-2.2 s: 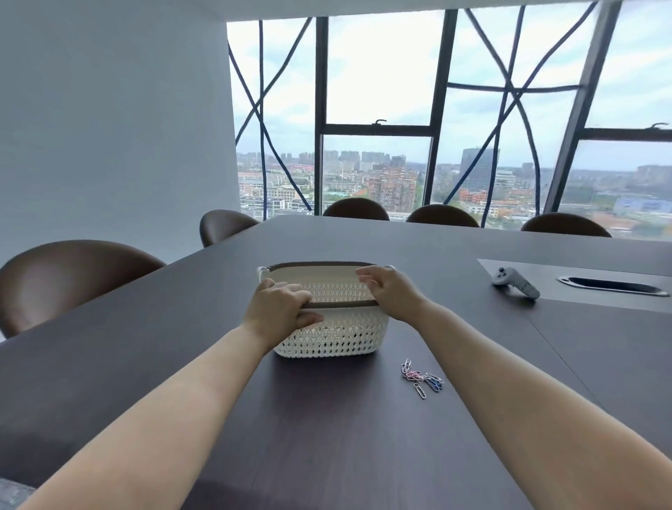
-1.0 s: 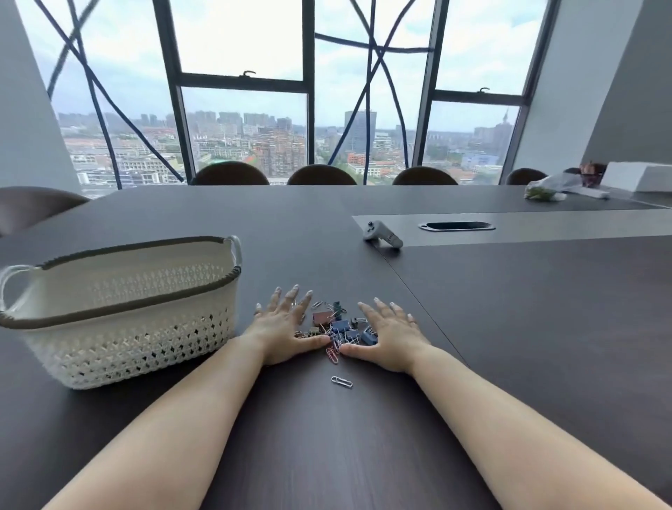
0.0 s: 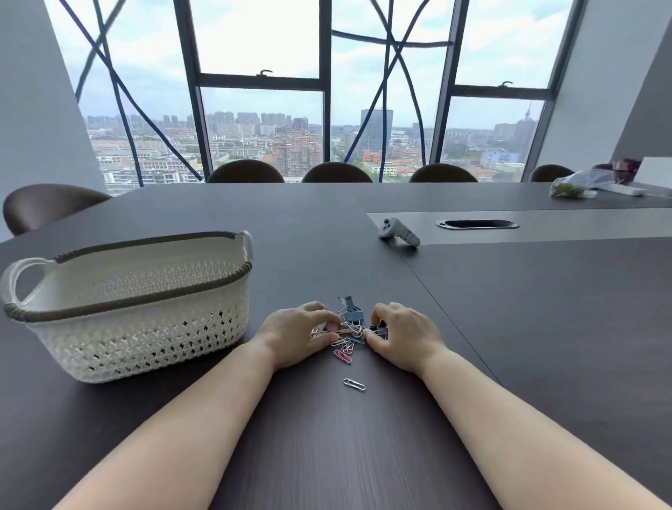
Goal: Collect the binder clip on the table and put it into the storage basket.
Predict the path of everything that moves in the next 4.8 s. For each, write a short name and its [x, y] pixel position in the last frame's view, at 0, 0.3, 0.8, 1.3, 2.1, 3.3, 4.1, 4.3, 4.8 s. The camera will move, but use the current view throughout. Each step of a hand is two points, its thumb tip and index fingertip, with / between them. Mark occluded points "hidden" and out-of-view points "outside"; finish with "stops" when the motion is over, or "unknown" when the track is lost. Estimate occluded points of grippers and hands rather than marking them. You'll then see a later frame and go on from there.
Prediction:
handful of paper clips with pink binder clip: [329, 328] [322, 331] [311, 314] [200, 207] [132, 293] hidden hidden hidden hidden
handful of clips with blue binder clip: [377, 331] [384, 329] [380, 320] [295, 227] [173, 227] hidden hidden hidden hidden
handful of blue and green binder clips: [353, 312] [353, 312] [353, 312] [353, 312] [353, 312] [353, 312] [354, 312] [354, 314] [367, 323]
small bunch of paper clips: hidden hidden hidden [297, 343] [297, 343] [297, 343] [313, 340] [312, 333] [345, 321]
left hand: [340, 333]/[343, 316] [342, 336]/[328, 319] [332, 317]/[302, 307] [221, 210]/[192, 209] [119, 272]/[123, 270] [264, 488]/[276, 405] [328, 346]/[312, 301] [326, 338]/[316, 295] [356, 324]/[363, 302]
right hand: [363, 329]/[373, 321] [367, 324]/[384, 323] [369, 315]/[388, 320] [282, 221]/[296, 232] [146, 219]/[162, 222] [336, 350]/[332, 329] [333, 351]/[362, 295] [332, 329]/[359, 290] [381, 328]/[371, 311]

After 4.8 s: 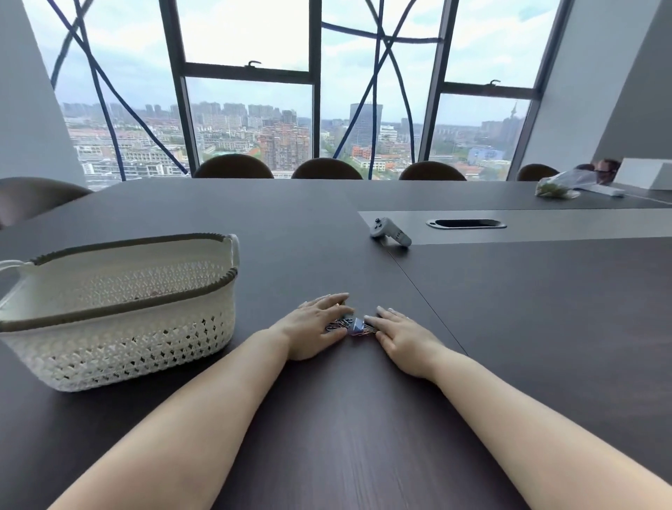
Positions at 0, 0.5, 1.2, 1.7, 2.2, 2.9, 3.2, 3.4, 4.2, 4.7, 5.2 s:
handful of blue and green binder clips: [359, 325] [362, 329] [360, 332] [343, 297] [188, 222] hidden hidden hidden hidden hidden hidden
small bunch of paper clips: [338, 324] [311, 338] [314, 336] hidden hidden hidden hidden hidden hidden hidden hidden
bunch of white and blue paper clips: hidden hidden hidden [283, 362] [283, 362] [283, 362] [283, 362] [283, 362] [312, 337] [300, 344] [310, 344]
bunch of colored paper clips: hidden hidden hidden [340, 349] [340, 349] [340, 349] [340, 349] [340, 349] [327, 328] [356, 340] [344, 341]
left hand: [349, 327]/[356, 304] [324, 339]/[319, 330] [325, 336]/[311, 337] [305, 299]/[288, 307] [103, 242]/[113, 248] [95, 254]/[102, 256] [89, 271]/[94, 279] [169, 285]/[177, 289] [305, 334]/[310, 317] [322, 351]/[295, 318] [322, 343]/[305, 341]
right hand: [374, 331]/[363, 313] [339, 336]/[349, 329] [342, 331]/[359, 325] [322, 294]/[332, 307] [147, 212]/[160, 227] [134, 248]/[168, 256] [157, 261]/[173, 251] [243, 262]/[245, 251] [324, 332]/[324, 305] [345, 349]/[354, 313] [332, 340]/[348, 336]

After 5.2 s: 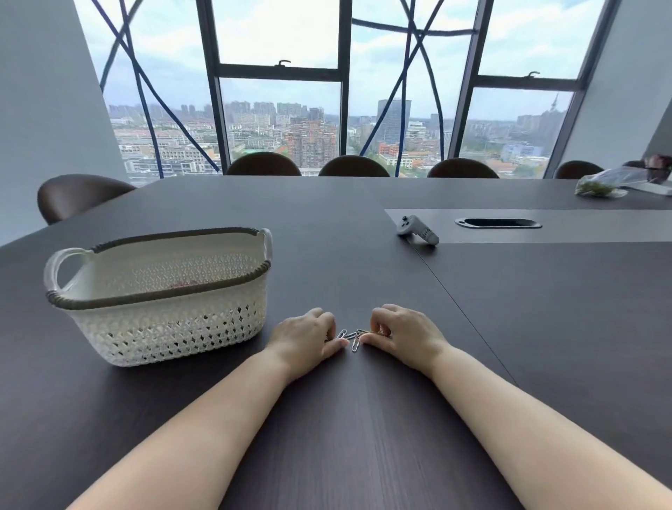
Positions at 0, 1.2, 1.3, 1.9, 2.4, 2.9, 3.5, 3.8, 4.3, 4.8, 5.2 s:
bunch of colored paper clips: [371, 334] [291, 230] [262, 221] [205, 225] hidden hidden hidden hidden hidden hidden hidden
few mixed paper clips: hidden [339, 343] [339, 343] [339, 343] [339, 343] [339, 343] [339, 343] [353, 337] [349, 343] stops
left hand: [349, 336]/[332, 333] [228, 207]/[199, 226] [210, 234]/[183, 240] [174, 250]/[168, 253] [118, 272]/[97, 309] [136, 265]/[108, 302] [307, 379]/[301, 333] [340, 360]/[336, 321] [327, 353]/[339, 335] [341, 351]/[337, 335] [340, 348]/[320, 347]
right hand: [359, 334]/[374, 330] [274, 221]/[298, 242] [251, 212]/[277, 237] [198, 222]/[225, 243] [183, 258]/[212, 266] [208, 243]/[230, 258] [385, 349]/[392, 318] [364, 353]/[368, 319] [365, 344]/[351, 327] [357, 345]/[352, 328] [358, 341]/[369, 337]

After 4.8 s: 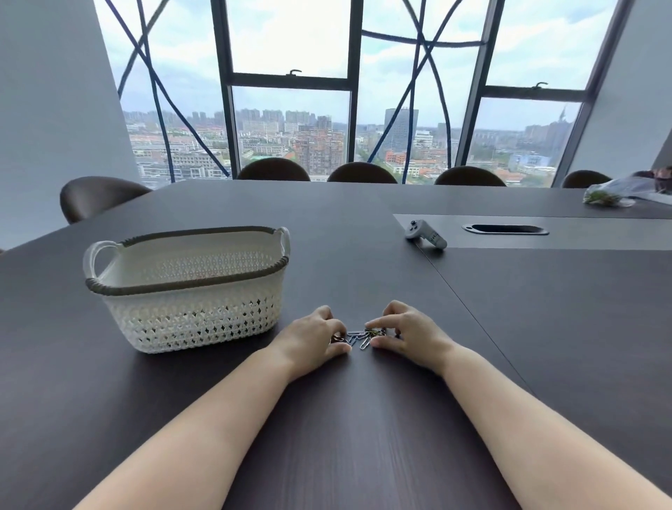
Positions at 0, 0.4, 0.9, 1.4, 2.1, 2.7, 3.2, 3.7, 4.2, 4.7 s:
white paper clip: hidden hidden hidden [312, 361] [312, 361] [312, 361] [319, 361] [351, 348] [343, 344] [344, 353]
few blue and white paper clips: hidden hidden [358, 342] [358, 342] [358, 342] [358, 342] [358, 342] [365, 341] [367, 345] [374, 347]
left hand: [352, 345]/[348, 331] [352, 342]/[332, 341] [351, 340]/[329, 340] [326, 280]/[298, 299] [193, 243]/[188, 249] [178, 224]/[181, 235] [322, 359]/[327, 350] [351, 347]/[352, 334] [345, 347]/[344, 343] [346, 350]/[340, 347]
right hand: [368, 340]/[363, 324] [368, 336]/[379, 333] [374, 328]/[387, 328] [359, 296]/[374, 303] [237, 237]/[244, 245] [250, 246]/[238, 229] [392, 342]/[384, 328] [368, 344]/[371, 335] [372, 346]/[369, 344] [367, 352]/[365, 340]

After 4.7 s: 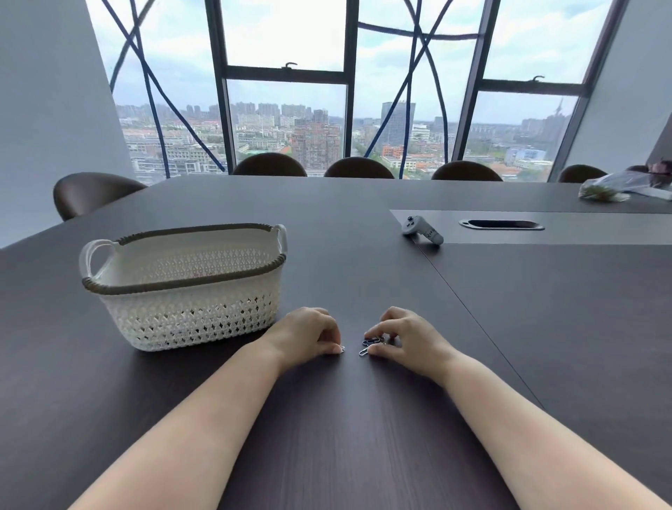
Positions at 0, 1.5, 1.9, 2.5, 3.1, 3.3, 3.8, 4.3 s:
pale paper clip: hidden [359, 347] [362, 351] [357, 356] [354, 345] [351, 324] [211, 226] hidden
silver paper clip: hidden [377, 341] [377, 341] [373, 344] [378, 345] [380, 327] hidden hidden
left hand: [344, 346]/[337, 344] [356, 342]/[349, 343] [363, 347]/[359, 340] [359, 349]/[351, 345] [354, 342]/[351, 342] [352, 325]/[347, 329] [212, 230]/[209, 228] [174, 246]/[172, 247]
right hand: [365, 348]/[362, 336] [395, 314]/[381, 314] [397, 318]/[384, 323] [373, 339]/[382, 341] [379, 339]/[383, 340] [383, 326]/[388, 330] [288, 235]/[269, 244] [223, 227]/[206, 219]

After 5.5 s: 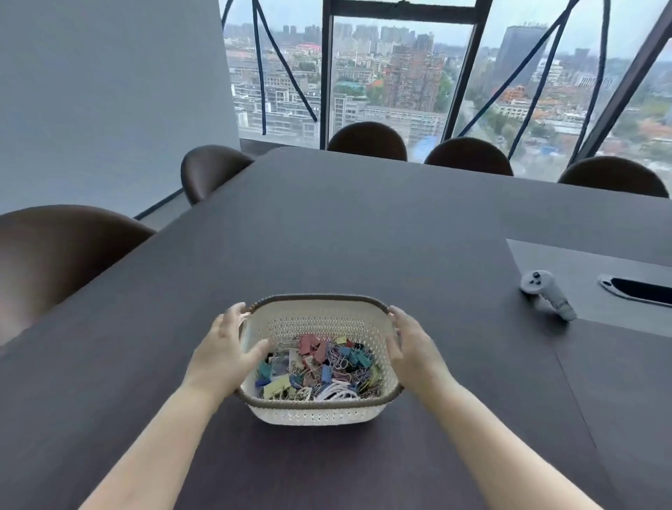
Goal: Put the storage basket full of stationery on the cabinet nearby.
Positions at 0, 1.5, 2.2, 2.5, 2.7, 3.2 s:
white woven basket with brown rim: [319, 360] outside outside outside outside outside
left hand: [268, 340]/[245, 305] outside unknown
right hand: [384, 335]/[389, 304] outside outside outside outside outside

